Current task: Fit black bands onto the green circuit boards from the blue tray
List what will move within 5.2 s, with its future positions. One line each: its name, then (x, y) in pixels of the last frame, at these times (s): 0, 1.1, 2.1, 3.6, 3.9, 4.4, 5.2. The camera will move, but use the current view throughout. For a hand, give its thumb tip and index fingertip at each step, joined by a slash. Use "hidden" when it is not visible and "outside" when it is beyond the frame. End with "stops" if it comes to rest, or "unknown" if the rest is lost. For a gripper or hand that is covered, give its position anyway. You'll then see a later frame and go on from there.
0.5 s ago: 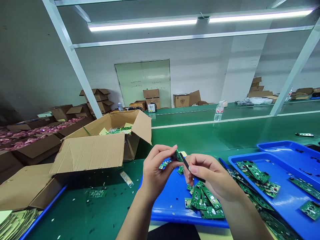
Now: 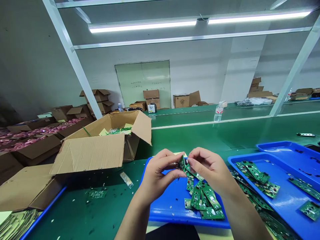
green circuit board: (182, 163) (181, 157) (180, 157) (182, 168) (177, 159) (179, 159) (180, 160)
black band: (186, 162) (187, 163) (187, 161) (185, 157) (182, 147) (180, 153) (184, 157)
left hand: (187, 176)/(188, 155) (181, 162)/(178, 146) (183, 165)/(179, 150) (184, 174)/(188, 161) (179, 167)/(180, 152) (180, 163)/(181, 151) (182, 167)/(183, 152)
right hand: (186, 161)/(187, 166) (190, 169)/(193, 177) (190, 166)/(193, 176) (192, 154)/(186, 153) (196, 151)/(193, 144) (192, 167)/(187, 169) (185, 162)/(188, 171)

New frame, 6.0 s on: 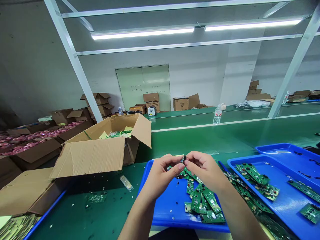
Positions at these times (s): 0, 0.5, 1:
green circuit board: (181, 167) (180, 174) (187, 166)
black band: (185, 158) (194, 156) (192, 143)
left hand: (187, 166)/(187, 160) (184, 165)/(186, 164) (185, 158)/(193, 162)
right hand: (183, 162)/(185, 167) (194, 154)/(195, 159) (194, 154)/(190, 144)

